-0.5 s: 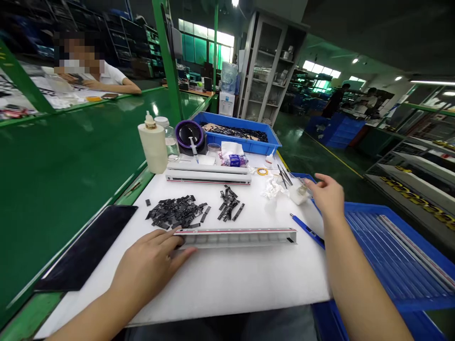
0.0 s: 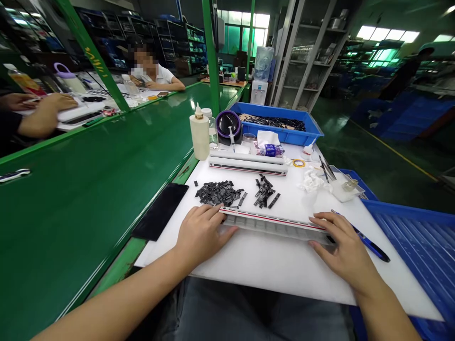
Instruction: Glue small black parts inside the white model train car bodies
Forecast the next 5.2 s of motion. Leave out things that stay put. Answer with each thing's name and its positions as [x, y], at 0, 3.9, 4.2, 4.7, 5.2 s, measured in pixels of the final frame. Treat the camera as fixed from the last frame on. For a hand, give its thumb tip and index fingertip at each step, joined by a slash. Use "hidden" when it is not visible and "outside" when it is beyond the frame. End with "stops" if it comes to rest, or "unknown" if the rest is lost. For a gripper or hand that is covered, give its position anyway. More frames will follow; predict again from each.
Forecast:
white train car body with red stripe: hidden [250, 250] [260, 233] [263, 239] [263, 239]
strip of black plastic parts: hidden hidden hidden [280, 196] [294, 190]
left hand: [235, 226]/[224, 222] [239, 315]/[263, 309] [286, 201]/[279, 200] [272, 192]/[270, 195] [282, 197]/[289, 197]
right hand: [313, 240]/[313, 221] [320, 286]/[312, 262] [324, 274]/[314, 256] [296, 189]/[289, 190] [303, 187]/[300, 192]

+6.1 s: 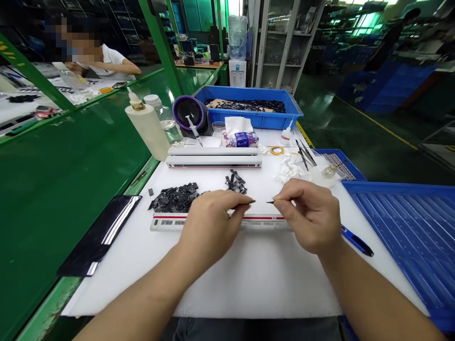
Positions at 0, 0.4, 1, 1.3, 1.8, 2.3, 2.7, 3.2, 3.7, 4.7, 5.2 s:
white train car body with red stripe: [243, 222] [243, 222] [243, 222] [243, 222] [243, 222] [243, 222] [243, 222] [201, 228] [149, 266] [168, 242] [168, 239]
small white glue squeeze bottle: [290, 182] [290, 182] [290, 182] [290, 182] [290, 182] [290, 182] [290, 182] [290, 182] [290, 182] [289, 178] [313, 168]
strip of black plastic parts: [251, 202] [242, 200] [257, 195] [256, 200] [271, 226] [267, 216] [238, 194] hidden hidden hidden hidden
small black rectangular part: [270, 202] [262, 209] stops
small black rectangular part: hidden hidden hidden hidden hidden hidden [278, 207] [281, 180] hidden hidden [250, 213]
left hand: [247, 205]/[253, 204] [247, 199]/[256, 193] [251, 196]/[244, 194] [252, 204]/[258, 204] [261, 230]/[268, 235] [270, 225]/[265, 225] [233, 196]/[232, 197] [251, 228]/[252, 219] [214, 242]/[211, 233] [237, 221]/[247, 216] [238, 224]/[246, 218]
right hand: [275, 199]/[276, 206] [265, 202]/[264, 212] [261, 200]/[257, 196] [265, 199]/[261, 199] [272, 215]/[275, 223] [274, 208]/[277, 218] [288, 210]/[286, 217] [285, 177]/[284, 182] [253, 219]/[250, 228] [281, 186]/[286, 177] [306, 172]/[311, 159]

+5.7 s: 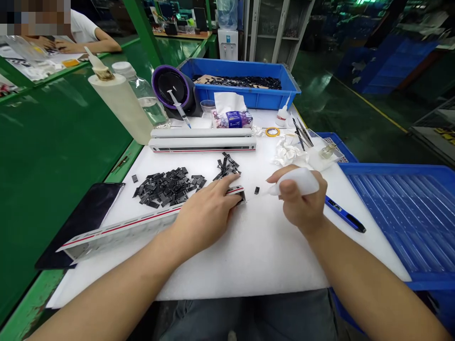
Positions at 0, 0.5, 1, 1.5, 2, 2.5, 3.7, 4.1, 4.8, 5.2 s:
small white glue squeeze bottle: [296, 183] [272, 188] [271, 187] [272, 187] [273, 185] [275, 184] [280, 161] stops
thin dark applicator stick: hidden hidden hidden hidden hidden hidden hidden [361, 135] [411, 128] [255, 188]
right hand: [278, 178]/[272, 187] [254, 185]/[255, 195] [253, 185]/[253, 195] [253, 185]/[254, 196] [255, 182]/[260, 196] [256, 182]/[263, 197] [277, 169]/[275, 158] [350, 135]/[355, 130] [317, 148]/[316, 153] [259, 183]/[258, 188]

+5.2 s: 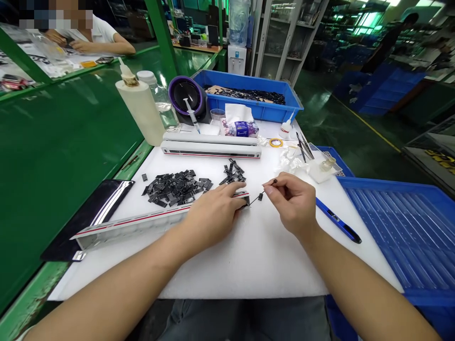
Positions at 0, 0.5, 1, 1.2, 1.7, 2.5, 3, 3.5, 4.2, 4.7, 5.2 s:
white train car body with red stripe: [164, 222] [162, 222] [161, 221] [161, 222] [164, 217] [164, 217] [165, 216] [166, 219] [242, 226] [249, 225] [247, 230]
small black rectangular part: [260, 197] [260, 197] [260, 197] [260, 197] [260, 197] [260, 195] [259, 198] hidden hidden [313, 164] hidden
small black rectangular part: [245, 201] [245, 201] [245, 199] [246, 201] [244, 196] [244, 194] [244, 195] [245, 199] [279, 214] [312, 228] [305, 235]
left hand: [241, 207]/[244, 207] [240, 207]/[245, 208] [240, 206]/[244, 208] [241, 206]/[245, 208] [241, 203]/[245, 203] [240, 202]/[244, 200] [239, 203]/[245, 202] [240, 208]/[240, 203] [313, 253]/[306, 230] [165, 259]/[173, 222] [180, 247]/[185, 223]
right hand: [267, 188]/[265, 192] [275, 181]/[274, 184] [383, 143]/[376, 146] [359, 147]/[356, 149] [272, 193]/[264, 191] [263, 197]/[261, 196] [267, 201]/[257, 197] [267, 197]/[265, 201] [353, 152]/[352, 154] [316, 169]/[314, 173] [187, 246]/[175, 250]

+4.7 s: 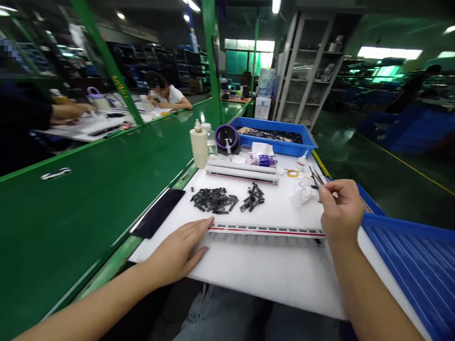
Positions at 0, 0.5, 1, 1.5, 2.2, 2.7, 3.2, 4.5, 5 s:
white train car body with red stripe: [267, 232] [265, 232] [264, 230] [269, 231] [263, 226] [278, 227] stops
small white glue squeeze bottle: [296, 197] [296, 197] [296, 197] [297, 193] [265, 192] [248, 216] stops
small black rectangular part: [319, 241] [309, 238] [315, 237] [319, 238] [312, 231] stops
left hand: [204, 245]/[214, 218] [214, 239]/[220, 222] [205, 236]/[217, 235] [215, 232]/[220, 232] [230, 230]/[222, 228] stops
right hand: [318, 190]/[317, 193] [221, 237]/[213, 239] [321, 192]/[330, 183] [293, 195]/[290, 186] [259, 187]/[255, 192] [230, 211]/[231, 219] [230, 210]/[231, 221] [230, 210]/[232, 223] [231, 209]/[235, 222]

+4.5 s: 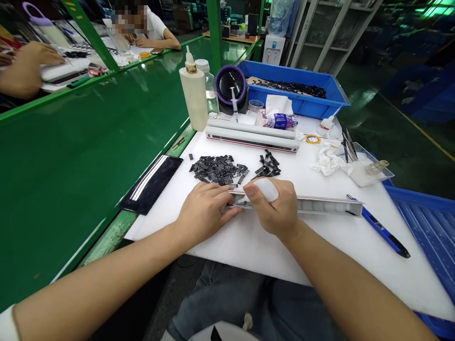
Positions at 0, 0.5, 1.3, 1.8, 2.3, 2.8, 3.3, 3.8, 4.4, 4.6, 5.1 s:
white train car body with red stripe: [300, 204] [301, 205] [301, 205] [292, 203] [285, 203] [276, 201] [278, 201] [289, 204] [292, 207] [289, 208] [294, 207]
small white glue squeeze bottle: [263, 190] [264, 190] [265, 190] [384, 142] [327, 158] [317, 171] [318, 166] stops
small black rectangular part: [351, 212] [351, 212] [351, 213] [353, 214] [356, 215] [350, 210] [355, 211] [359, 218] [345, 222] [345, 223] [349, 224]
thin dark applicator stick: hidden hidden hidden hidden hidden hidden [390, 159] [339, 176] [239, 210] [232, 211] [232, 212]
right hand: [246, 187]/[246, 202] [247, 185]/[250, 201] [247, 185]/[252, 202] [398, 131]/[365, 135] [322, 166]/[324, 157] [324, 182]/[322, 167] [396, 152]/[398, 156] unknown

